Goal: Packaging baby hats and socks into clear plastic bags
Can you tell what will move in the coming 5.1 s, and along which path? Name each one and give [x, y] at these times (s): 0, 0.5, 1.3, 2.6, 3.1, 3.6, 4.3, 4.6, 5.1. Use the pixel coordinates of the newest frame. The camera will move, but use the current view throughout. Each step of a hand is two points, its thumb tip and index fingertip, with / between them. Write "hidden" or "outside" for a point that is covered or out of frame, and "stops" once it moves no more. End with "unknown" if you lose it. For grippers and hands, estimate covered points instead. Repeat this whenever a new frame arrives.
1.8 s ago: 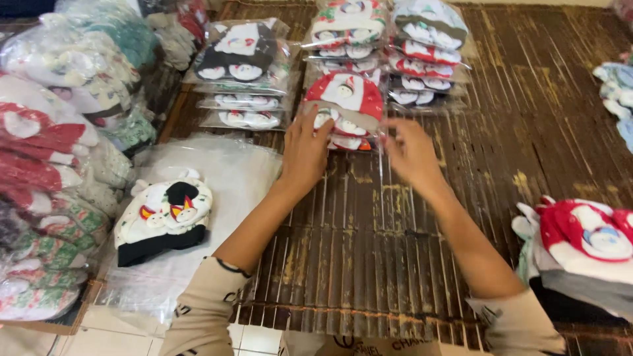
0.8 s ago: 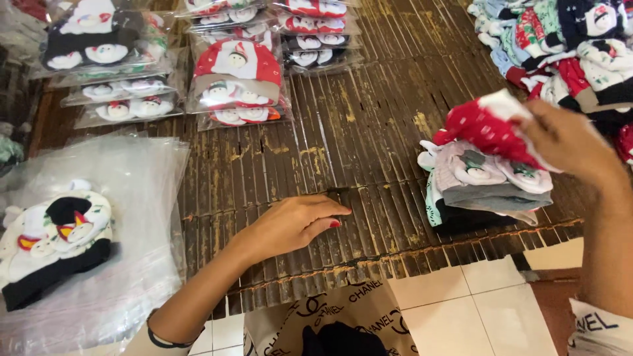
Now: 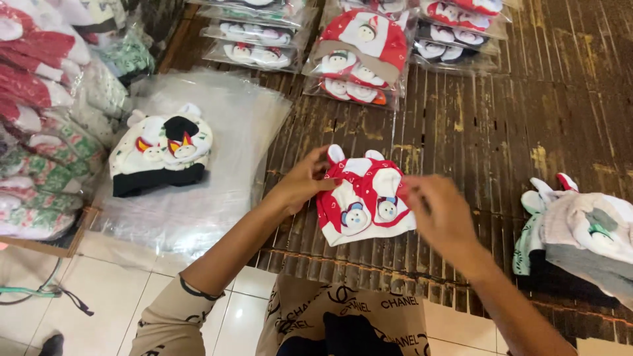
red hat with white brim: [366, 196] [371, 185] [377, 185] [369, 183] [375, 185] [372, 183] [374, 185] [367, 189] [374, 188]
red and white baby sock: [349, 208] [356, 195] [360, 188] [417, 210] [389, 217] [366, 223] [360, 230] stops
red and white baby sock: [389, 198] [393, 187] [451, 163] [451, 182] [451, 182] [451, 182] [451, 182] [446, 183] [460, 185]
left hand: [342, 181]/[331, 145] [341, 166]/[338, 112] [351, 211]/[349, 206] [349, 193]/[345, 194] [358, 207]/[360, 205] [348, 231]/[353, 210] [347, 228]/[353, 215] [367, 220]/[373, 208] [377, 199]/[376, 199]
right hand: [408, 197]/[403, 185] [393, 175]/[409, 149] [459, 188]/[459, 172] [412, 217]/[409, 203] [361, 230]/[354, 220] [379, 236]/[377, 212] [368, 249]/[366, 227] [452, 216]/[448, 196] [494, 191]/[489, 184]

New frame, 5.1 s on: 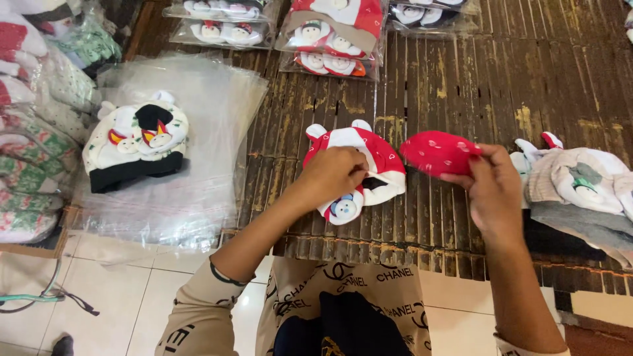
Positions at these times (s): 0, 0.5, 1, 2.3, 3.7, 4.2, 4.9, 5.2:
red hat with white brim: [356, 164] [356, 165] [354, 162] [352, 163] [353, 150] stops
red and white baby sock: [343, 208] [343, 208] [354, 211] [343, 211] [337, 195] stops
red and white baby sock: [440, 153] [375, 200] [384, 195] [380, 202] [377, 187] stops
clear plastic bag: hidden hidden hidden hidden [197, 141] [204, 150] [287, 123] [307, 125]
left hand: [359, 175]/[358, 175] [358, 171]/[359, 169] [365, 184]/[365, 181] [328, 225]/[337, 215] [185, 127]/[180, 131] [188, 127]/[191, 128] [324, 175]/[310, 126] [317, 151]/[321, 148]
right hand: [475, 157]/[470, 150] [379, 222]/[363, 208] [377, 211]/[370, 195] [390, 218]/[387, 205] [391, 211]/[383, 174] [208, 143]/[209, 145] [357, 126]/[357, 135] [407, 131]/[401, 147]

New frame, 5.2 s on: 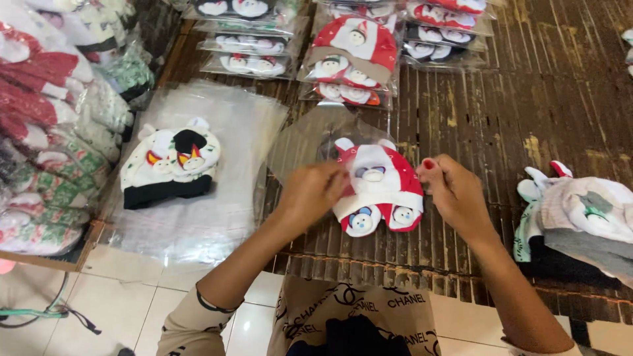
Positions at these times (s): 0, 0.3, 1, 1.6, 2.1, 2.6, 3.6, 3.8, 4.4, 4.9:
red hat with white brim: [376, 180] [372, 181] [426, 215] [420, 214] [489, 237] [424, 225] [422, 209] [415, 215] [426, 192] [410, 204]
red and white baby sock: [361, 221] [361, 221] [433, 260] [438, 263] [511, 297] [457, 270] [454, 247] [450, 251] [452, 228] [430, 239]
red and white baby sock: [403, 217] [398, 217] [462, 232] [456, 227] [548, 263] hidden hidden hidden hidden hidden
clear plastic bag: [331, 153] [328, 145] [354, 160] [346, 162] [340, 174] [327, 162] [331, 159] [333, 155] [338, 159] [337, 162]
left hand: [341, 178]/[344, 175] [331, 142]/[326, 153] [411, 208]/[409, 202] [406, 200]/[404, 194] [379, 202]/[398, 190] [385, 181]/[398, 173] [386, 180]/[391, 175] [380, 174]/[387, 167] [381, 184]/[396, 170] [397, 174]/[407, 159]
right hand: [428, 162]/[421, 176] [397, 195]/[412, 185] [467, 200]/[460, 182] [421, 222]/[444, 184] [507, 248]/[554, 207] [438, 230]/[445, 184] [438, 212]/[447, 182] [432, 219]/[413, 188] [436, 195]/[453, 173] [411, 199]/[430, 175]

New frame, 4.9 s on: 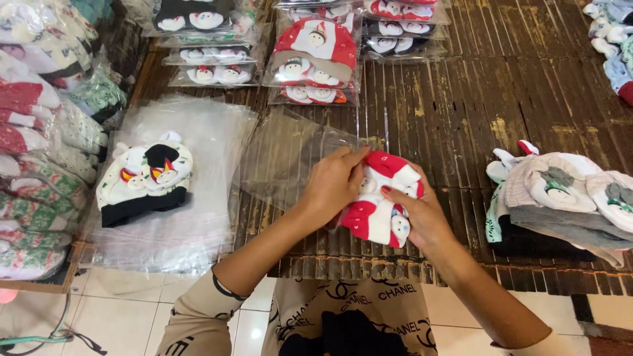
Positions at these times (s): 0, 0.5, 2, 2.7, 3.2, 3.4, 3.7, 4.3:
red hat with white brim: [378, 196] [363, 199] [353, 190] [357, 180] [350, 157] [345, 153] stops
red and white baby sock: [399, 227] [379, 241] [343, 230] [342, 214] [338, 196] [336, 187] stops
red and white baby sock: hidden hidden [381, 224] [382, 214] [377, 188] [375, 176] [370, 182] [371, 179]
clear plastic bag: [302, 163] [318, 161] [348, 179] [354, 179] [348, 170] [344, 166] [349, 174] [354, 174]
left hand: [360, 168]/[370, 153] [382, 192]/[388, 175] [335, 250]/[349, 229] [362, 231]/[368, 202] [367, 232]/[377, 207] [368, 229]/[374, 204] [351, 248]/[332, 191] [313, 202]/[313, 203]
right hand: [379, 191]/[396, 165] [385, 200]/[387, 186] [404, 226]/[405, 216] [379, 279]/[370, 257] [351, 207]/[342, 182] [346, 211]/[344, 174] [378, 272]/[376, 242] [410, 174]/[407, 181]

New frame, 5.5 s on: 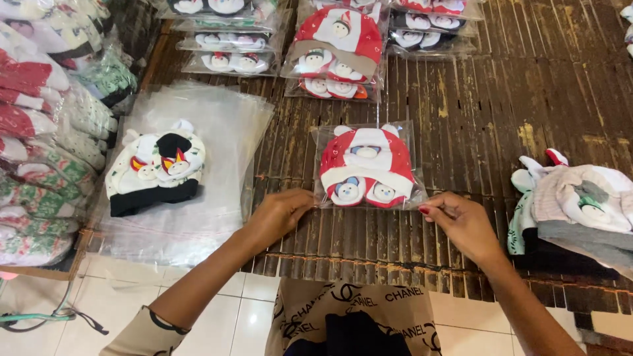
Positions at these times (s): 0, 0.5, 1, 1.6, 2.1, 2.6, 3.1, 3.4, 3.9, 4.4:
red hat with white brim: [366, 158] [362, 152] [361, 5] [351, 15] [359, 20] stops
red and white baby sock: [347, 191] [344, 181] [328, 49] [328, 48] [316, 42] stops
red and white baby sock: [385, 193] [382, 184] [368, 58] [353, 58] [351, 49] stops
clear plastic bag: [367, 166] [364, 160] [361, 17] [351, 25] [344, 38] stops
pale pink hat with grey brim: [582, 208] [582, 208] [582, 208] [582, 208] [582, 208] outside [395, 172] [386, 197] stops
pale pink snowman sock: [590, 202] [590, 202] [590, 202] [590, 202] [590, 202] [479, 204] [403, 205] [367, 206] stops
pale pink snowman sock: hidden hidden hidden hidden hidden hidden hidden [416, 200] [409, 201] [450, 189]
left hand: [309, 206]/[313, 208] [329, 170]/[317, 153] [318, 34]/outside [326, 46]/[317, 26] [391, 172]/[405, 154] [429, 240]/[442, 226] [343, 138]/[369, 155] [356, 203]/[343, 159] [353, 198]/[353, 165] [344, 200]/[344, 189]
right hand: [428, 210]/[426, 207] [410, 177]/[417, 151] [412, 47]/[422, 9] [392, 59]/[402, 31] [611, 182]/[600, 150] outside [415, 189]/[408, 163] [440, 197]/[432, 190] [421, 199]/[428, 189] [460, 188]/[475, 158]

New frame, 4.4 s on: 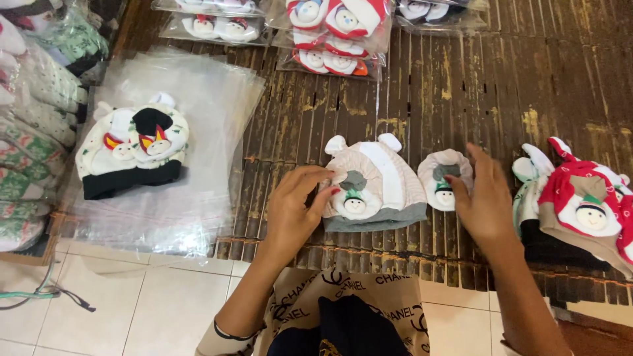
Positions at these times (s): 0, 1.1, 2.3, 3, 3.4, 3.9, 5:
pale pink hat with grey brim: [376, 186] [371, 187] [370, 178] [374, 186] [374, 184] [368, 183] [376, 173]
pale pink snowman sock: [354, 194] [430, 174] [353, 223] [351, 241] [360, 240] [360, 240] [368, 229]
pale pink snowman sock: [444, 179] hidden [445, 179] [445, 179] [445, 179] [465, 169] [400, 208]
left hand: [334, 189]/[334, 177] [346, 197]/[351, 196] [350, 206]/[355, 193] [343, 199]/[346, 181] [358, 202]/[365, 185] [374, 210]/[375, 205] [361, 213]/[372, 187]
right hand: [453, 177]/[471, 146] [457, 191]/[453, 174] [357, 243]/[354, 218] [364, 258]/[360, 238] [401, 238]/[399, 223] [467, 186]/[468, 173] [401, 222]/[386, 203]

